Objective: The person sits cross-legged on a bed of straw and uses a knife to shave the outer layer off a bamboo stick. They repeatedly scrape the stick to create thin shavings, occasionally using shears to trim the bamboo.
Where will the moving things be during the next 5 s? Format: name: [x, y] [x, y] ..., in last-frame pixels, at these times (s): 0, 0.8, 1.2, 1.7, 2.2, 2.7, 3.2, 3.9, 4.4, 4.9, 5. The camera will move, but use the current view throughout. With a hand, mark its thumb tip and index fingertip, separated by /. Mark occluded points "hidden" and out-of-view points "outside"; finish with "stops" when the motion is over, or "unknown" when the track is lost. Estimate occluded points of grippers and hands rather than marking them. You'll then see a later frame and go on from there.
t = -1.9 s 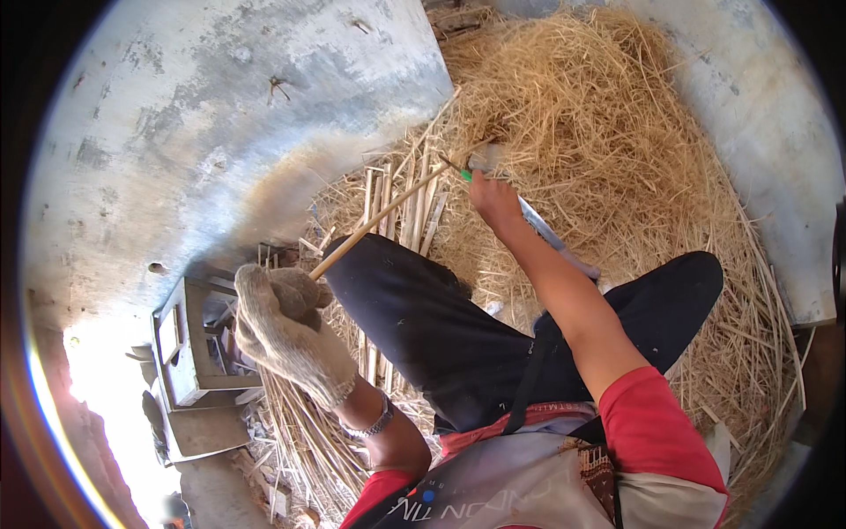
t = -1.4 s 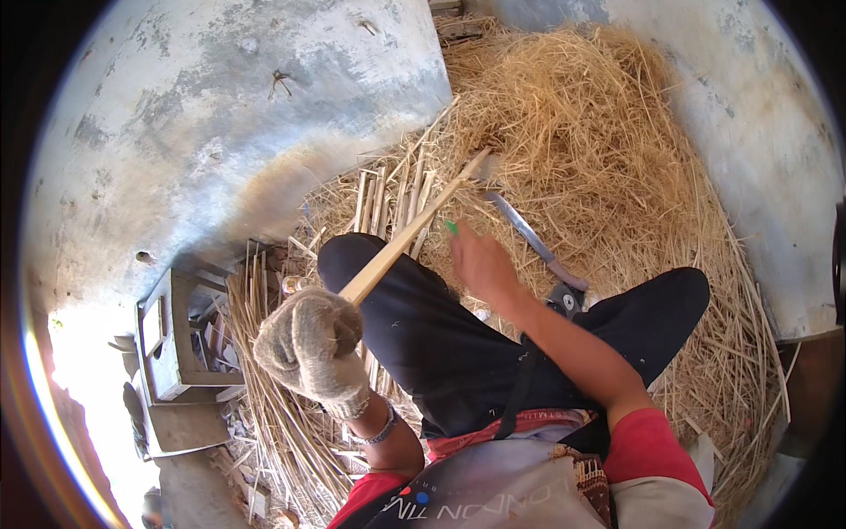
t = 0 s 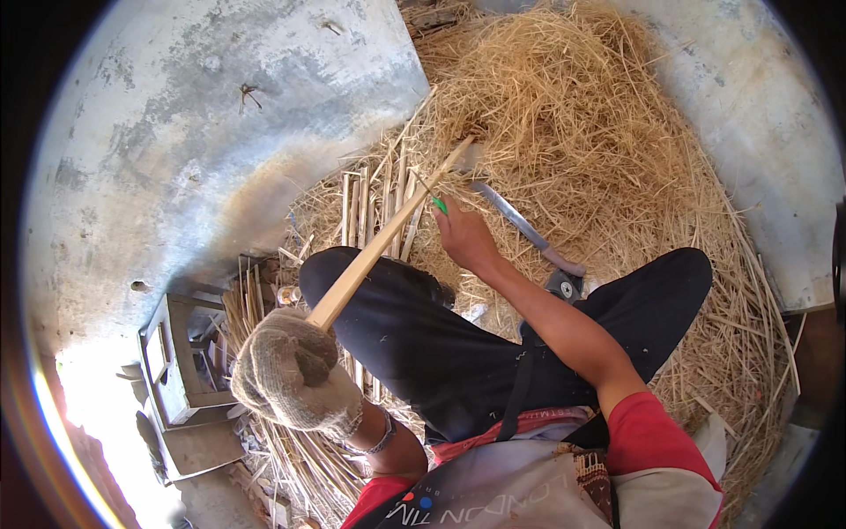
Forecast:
small green-handled knife: [438, 202] [395, 265] [423, 233] [433, 232] [421, 249] [430, 229] [438, 218] [452, 205] [428, 216] [458, 209] [445, 218]
left hand: [275, 351]/[280, 341] [218, 334]/[282, 337] [214, 355]/[284, 361] [235, 352]/[294, 361] [280, 346]/[318, 364] [257, 322]/[292, 341] [246, 329]/[286, 348] [235, 318]/[271, 311] [222, 322]/[258, 325] [247, 313]/[263, 314] [231, 324]/[255, 318]
right hand: [446, 209]/[452, 204] [401, 268]/[408, 255] [425, 245]/[435, 240] [437, 248]/[446, 239] [432, 259]/[440, 248] [446, 245]/[451, 240] [450, 228]/[457, 225] [457, 210]/[463, 208] [429, 228]/[438, 225] [457, 218]/[463, 215] [447, 227]/[452, 223]

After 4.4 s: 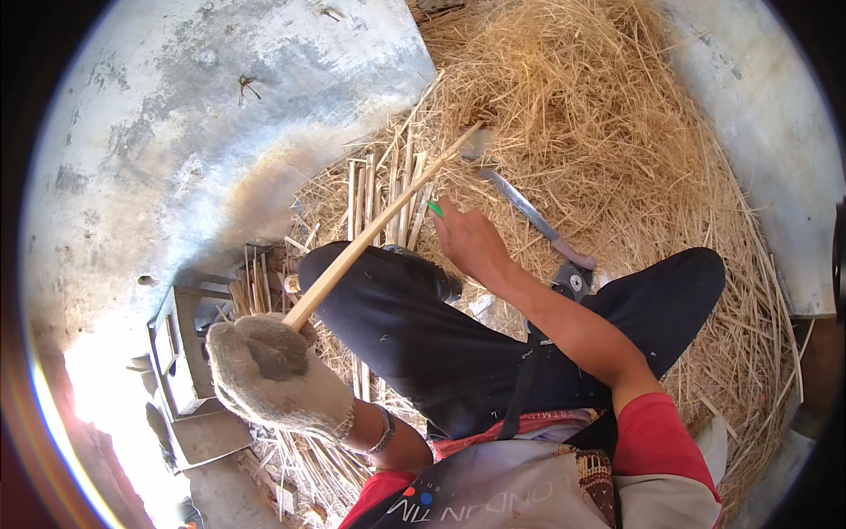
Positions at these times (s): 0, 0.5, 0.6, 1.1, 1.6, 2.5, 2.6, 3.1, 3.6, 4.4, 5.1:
long flat bamboo strip: [383, 218] [389, 214] [389, 216] [389, 222] [392, 219] [415, 224] [410, 220] [412, 224] [397, 226] [449, 245] [449, 239]
small green-handled knife: [434, 206] [466, 199] [451, 209] [444, 206] [466, 186] [461, 192] [458, 194] [468, 182] [403, 272] [455, 303] [448, 298]
left hand: [215, 331]/[251, 333] [239, 321]/[255, 321] [223, 334]/[249, 324] [283, 351]/[286, 334] [292, 334]/[297, 357] [329, 379]/[329, 374] [333, 398]/[326, 380] [326, 353]/[324, 345] [294, 336]/[287, 330] [430, 404]/[415, 393] [393, 402]/[396, 388]
right hand: [435, 219]/[444, 216] [464, 209]/[471, 205] [453, 218]/[459, 214] [456, 211]/[463, 208] [474, 197]/[478, 195] [462, 201]/[471, 198] [457, 204]/[466, 200] [469, 190]/[477, 187] [409, 282]/[421, 273] [457, 317]/[470, 308] [446, 308]/[455, 292]

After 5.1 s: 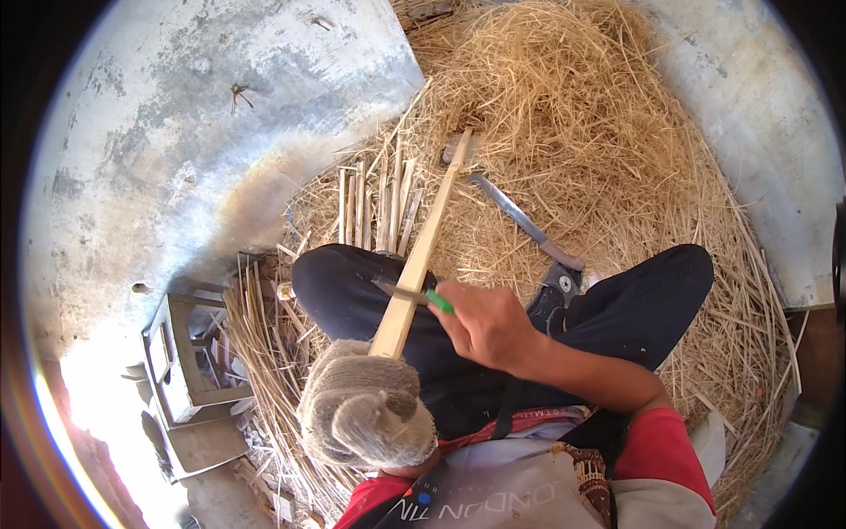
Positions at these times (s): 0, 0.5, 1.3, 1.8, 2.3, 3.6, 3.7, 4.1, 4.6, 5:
long flat bamboo strip: [427, 238] [422, 231] [400, 222] [386, 215] [373, 214] [372, 224] [376, 224] [396, 221] [378, 217] [360, 222]
small green-handled knife: [432, 299] [456, 209] [433, 209] [436, 193] [434, 198] [400, 229] [384, 257] [401, 256] [414, 219] [414, 207]
left hand: [378, 392]/[382, 383] [331, 399]/[360, 384] [258, 408]/[301, 385] [199, 364]/[270, 336] [187, 370]/[247, 340] [218, 374]/[289, 350] [221, 350]/[282, 343] [256, 385]/[310, 354] [204, 371]/[269, 353] [191, 350]/[251, 336]
right hand: [430, 309]/[439, 293] [453, 229]/[463, 226] [435, 219]/[442, 212] [437, 201]/[447, 196] [437, 204]/[445, 201] [401, 246]/[413, 236] [389, 271]/[400, 260] [403, 269]/[414, 256] [418, 225]/[429, 220] [413, 223]/[425, 219]

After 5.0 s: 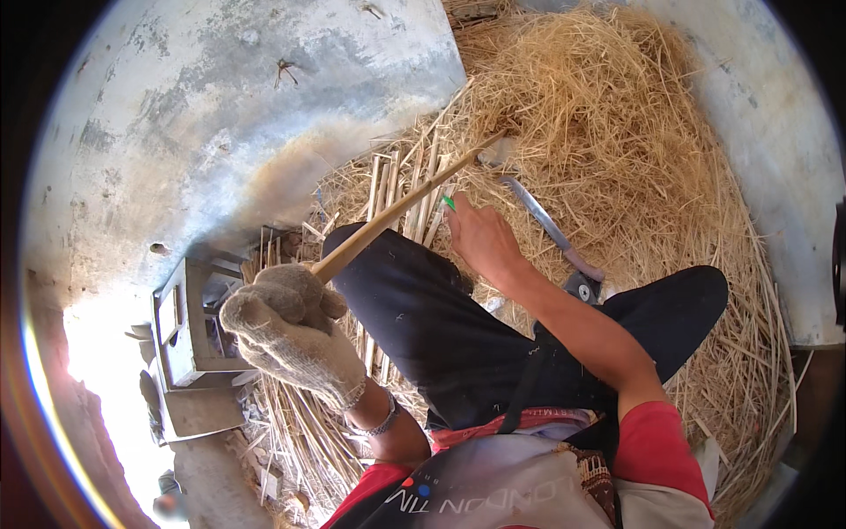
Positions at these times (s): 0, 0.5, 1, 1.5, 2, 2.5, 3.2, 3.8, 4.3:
long flat bamboo strip: [407, 201] [395, 206] [412, 204] [403, 211] [409, 216] [413, 211] [426, 213] [434, 218] [439, 220]
small green-handled knife: [448, 201] [402, 227] [471, 191] [442, 199] [447, 194] [478, 171] [488, 188] [429, 256] [420, 279]
left hand: [220, 303]/[281, 300] [207, 296]/[270, 298] [220, 310]/[281, 305] [214, 319]/[276, 322] [241, 329]/[289, 332] [235, 312]/[279, 328] [277, 321]/[318, 343] [349, 378]/[333, 343] [337, 361]/[349, 343]
right hand: [445, 216]/[457, 214] [421, 236]/[425, 220] [466, 198]/[475, 195] [443, 208]/[452, 205] [453, 205]/[456, 196] [490, 184]/[491, 176] [483, 196]/[492, 193] [433, 273]/[444, 260] [430, 280]/[444, 272]

